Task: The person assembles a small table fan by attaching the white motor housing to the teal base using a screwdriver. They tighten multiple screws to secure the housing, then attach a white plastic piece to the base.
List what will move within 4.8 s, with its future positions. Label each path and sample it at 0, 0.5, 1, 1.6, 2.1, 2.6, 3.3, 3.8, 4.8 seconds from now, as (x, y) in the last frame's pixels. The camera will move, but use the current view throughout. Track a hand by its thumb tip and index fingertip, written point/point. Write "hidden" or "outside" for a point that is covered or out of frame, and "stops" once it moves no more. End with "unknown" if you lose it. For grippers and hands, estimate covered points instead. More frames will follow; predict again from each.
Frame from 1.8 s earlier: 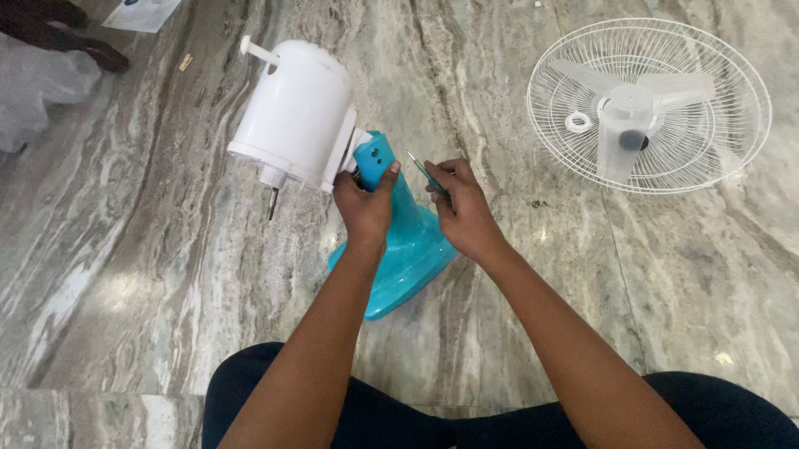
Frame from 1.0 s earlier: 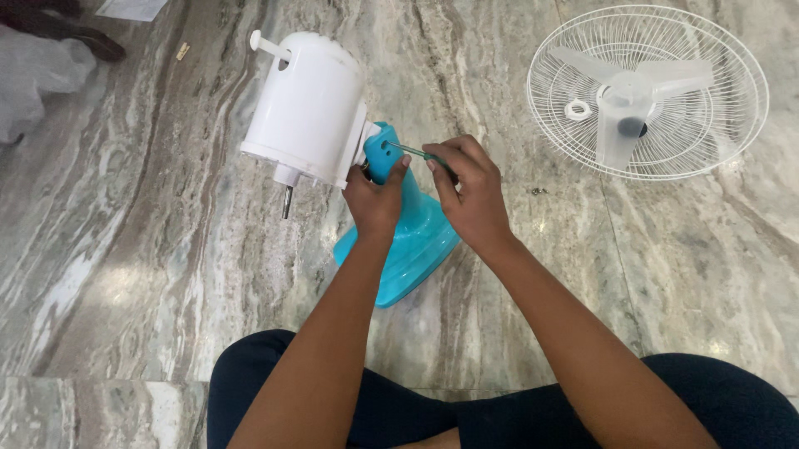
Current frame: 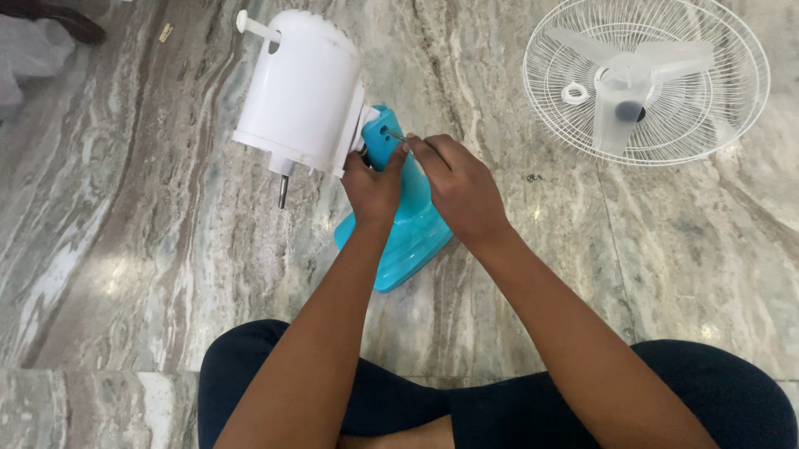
teal table fan body with white motor housing: (383, 145) (387, 149) (388, 150) (388, 149) (387, 135) (369, 131) (334, 129) (330, 128) (388, 163)
green-handled screwdriver: (417, 145) (416, 152) (415, 154) (420, 154) (487, 142) (507, 189) (499, 189) (503, 193) (522, 121)
left hand: (405, 145)/(376, 148) (406, 150)/(385, 159) (407, 152)/(381, 156) (408, 152)/(378, 151) (407, 138)/(380, 140) (387, 133)/(371, 127) (346, 127)/(338, 130) (332, 121)/(325, 125) (369, 143)/(373, 161)
right hand: (425, 162)/(410, 141) (423, 166)/(414, 147) (417, 159)/(414, 145) (417, 156)/(408, 154) (483, 147)/(479, 143) (500, 195)/(505, 181) (502, 202)/(502, 185) (495, 198)/(503, 193) (492, 120)/(506, 114)

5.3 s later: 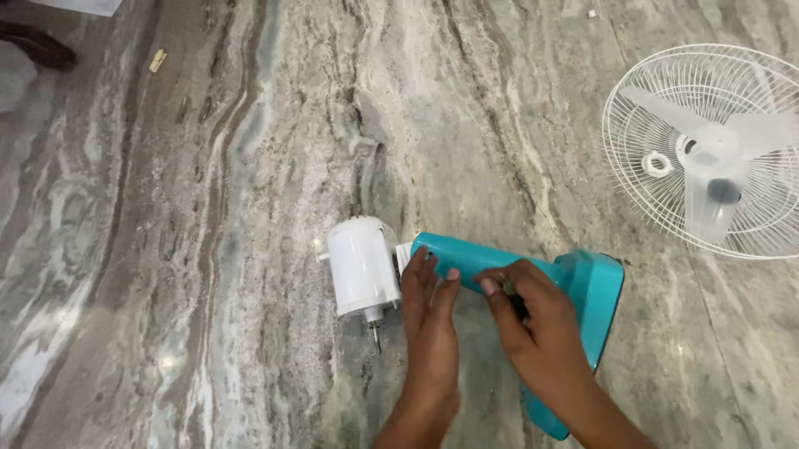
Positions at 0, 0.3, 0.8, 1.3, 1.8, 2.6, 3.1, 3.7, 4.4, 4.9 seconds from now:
teal table fan body with white motor housing: (464, 259) (462, 268) (459, 245) (454, 255) (450, 245) (451, 240) (453, 239) (452, 240) (451, 238) (439, 237)
green-handled screwdriver: (509, 292) (489, 258) (465, 236) (457, 246) (438, 252) (433, 254) (411, 254) (416, 239) (417, 241) (411, 239)
left hand: (454, 270)/(423, 246) (429, 311)/(366, 226) (409, 316)/(385, 235) (431, 283)/(417, 255) (429, 275)/(414, 251) (427, 277)/(415, 256) (430, 279)/(419, 255) (430, 278)/(415, 248) (426, 271)/(416, 245) (425, 269)/(415, 249)
right hand: (485, 289)/(481, 283) (460, 311)/(466, 243) (482, 272)/(446, 228) (474, 274)/(433, 238) (465, 269)/(429, 247) (451, 264)/(436, 257) (408, 254)/(391, 242) (404, 252)/(414, 242) (402, 251)/(400, 239) (400, 248)/(423, 243)

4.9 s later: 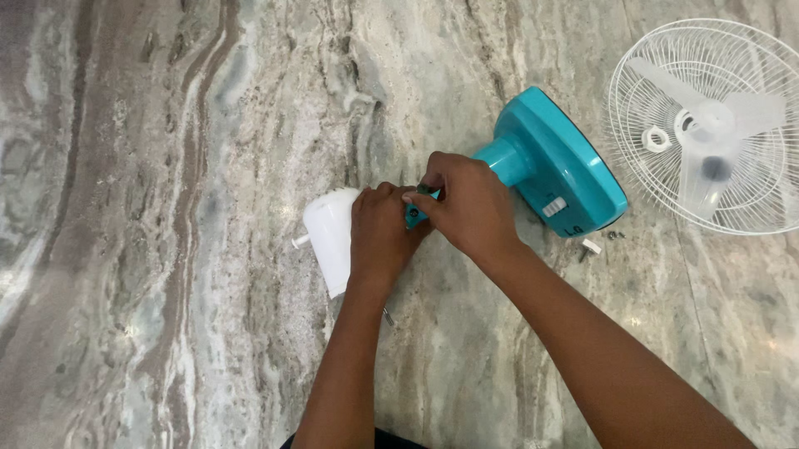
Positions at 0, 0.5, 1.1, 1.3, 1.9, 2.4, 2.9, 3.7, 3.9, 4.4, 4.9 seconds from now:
green-handled screwdriver: (423, 192) (405, 196) (404, 187) (406, 186) (345, 149) (378, 164) (384, 166) (388, 169) (386, 169) (396, 192) (404, 193)
white plastic wing screw: (589, 248) (589, 248) (589, 248) (604, 249) (491, 275) (423, 200) (404, 207) (404, 212) (403, 209) stops
left hand: (431, 226)/(421, 204) (424, 210)/(413, 196) (421, 203)/(412, 189) (420, 203)/(413, 192) (364, 161)/(361, 150) (391, 180)/(384, 171) (397, 188)/(391, 167) (398, 194)/(388, 171) (397, 193)/(386, 170) (416, 221)/(397, 199) (412, 214)/(394, 193)
right hand: (411, 201)/(436, 197) (442, 213)/(442, 175) (586, 260)/(593, 254) (598, 265)/(596, 242) (490, 290)/(500, 279) (437, 207)/(435, 195) (429, 215)/(419, 208) (421, 221)/(421, 210) (411, 219)/(425, 206) (427, 205)/(424, 196) (425, 198)/(431, 206)

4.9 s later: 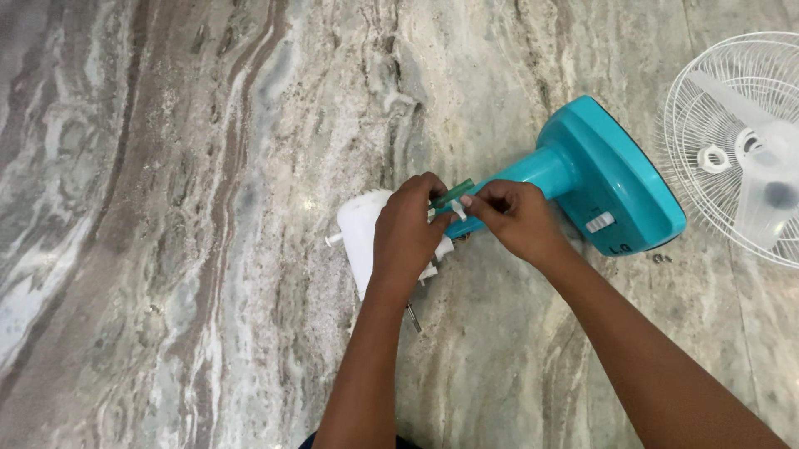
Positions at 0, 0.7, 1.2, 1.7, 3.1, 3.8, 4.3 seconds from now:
green-handled screwdriver: (448, 197) (450, 202) (449, 210) (445, 202) (412, 182) (436, 190) (430, 185)
left hand: (454, 218)/(438, 197) (442, 214)/(437, 199) (454, 218)/(433, 211) (438, 212)/(425, 202) (424, 186)/(412, 192) (451, 189)/(438, 193) (440, 189)/(433, 162)
right hand: (467, 203)/(471, 211) (457, 219)/(465, 208) (471, 215)/(456, 186) (481, 216)/(471, 209) (454, 210)/(455, 198) (451, 227)/(474, 222) (478, 230)/(471, 218)

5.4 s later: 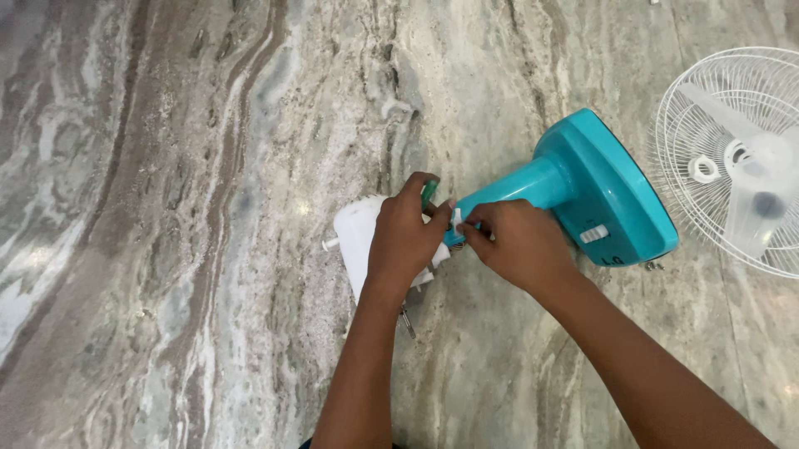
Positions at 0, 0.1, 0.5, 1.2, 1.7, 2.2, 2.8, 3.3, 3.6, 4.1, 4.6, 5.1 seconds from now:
teal table fan body with white motor housing: (474, 212) (474, 212) (474, 212) (474, 212) (471, 216) (473, 261) (482, 284) (473, 286) stops
green-handled screwdriver: (427, 195) (430, 195) (436, 196) (441, 198) (422, 188) (425, 196) (424, 251) (412, 237) (401, 230) (398, 234) (423, 245) (426, 243)
white plastic wing screw: (456, 221) (455, 213) (458, 218) (454, 219) (448, 235) (448, 235) (445, 250) (436, 271) (438, 267) stops
left hand: (453, 201)/(437, 181) (453, 204)/(442, 185) (443, 229)/(453, 184) (442, 227)/(455, 185) (426, 209)/(430, 173) (431, 211)/(425, 188) (451, 267)/(437, 252) (429, 261)/(427, 242) (424, 245)/(419, 218) (425, 242)/(414, 222) (441, 284)/(448, 231) (440, 293)/(438, 250)
right hand: (464, 233)/(468, 232) (462, 242)/(459, 233) (470, 225)/(472, 215) (464, 234)/(462, 216) (485, 250)/(472, 199) (475, 290)/(482, 237) (460, 254)/(445, 245) (444, 293)/(456, 278) (446, 277)/(453, 259) (449, 269)/(465, 267) (455, 281)/(455, 263) (451, 277)/(459, 264)

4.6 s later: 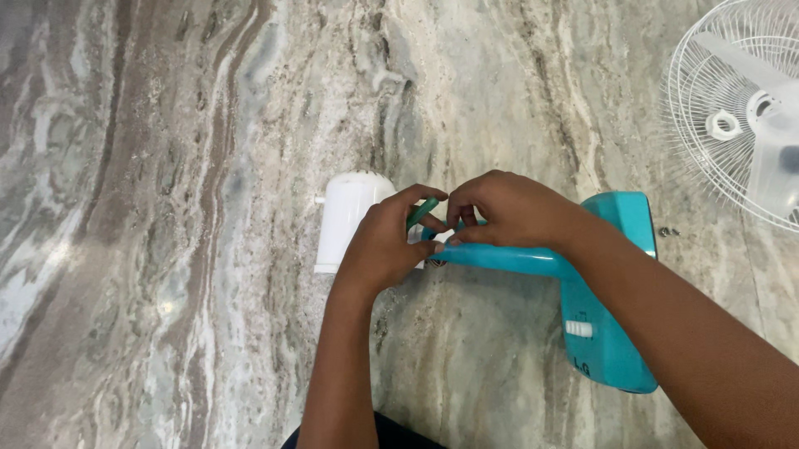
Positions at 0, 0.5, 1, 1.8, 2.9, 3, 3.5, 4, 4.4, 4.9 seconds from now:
teal table fan body with white motor housing: (466, 249) (466, 249) (466, 249) (466, 249) (471, 196) stops
green-handled screwdriver: (421, 212) (424, 210) (413, 200) (400, 186) (471, 123) (481, 135) (493, 206) (466, 206) (455, 193) (461, 180)
white plastic wing screw: (443, 236) (439, 233) (440, 226) (479, 158) (480, 160) (480, 160) (480, 160) (480, 160) hidden hidden
left hand: (440, 250)/(446, 197) (440, 260)/(437, 217) (432, 234)/(433, 201) (422, 194)/(417, 173) (460, 228)/(447, 181) (461, 235)/(449, 183) (462, 239)/(457, 181) (462, 236)/(459, 182) (417, 199)/(389, 151) (392, 191)/(301, 167)
right hand: (455, 248)/(455, 230) (451, 244)/(460, 231) (445, 241)/(457, 225) (488, 152)/(485, 136) (470, 110)/(472, 105) (492, 125)/(493, 120) (502, 213)/(507, 189) (475, 214)/(462, 184) (455, 200)/(434, 171) (439, 186)/(477, 182)

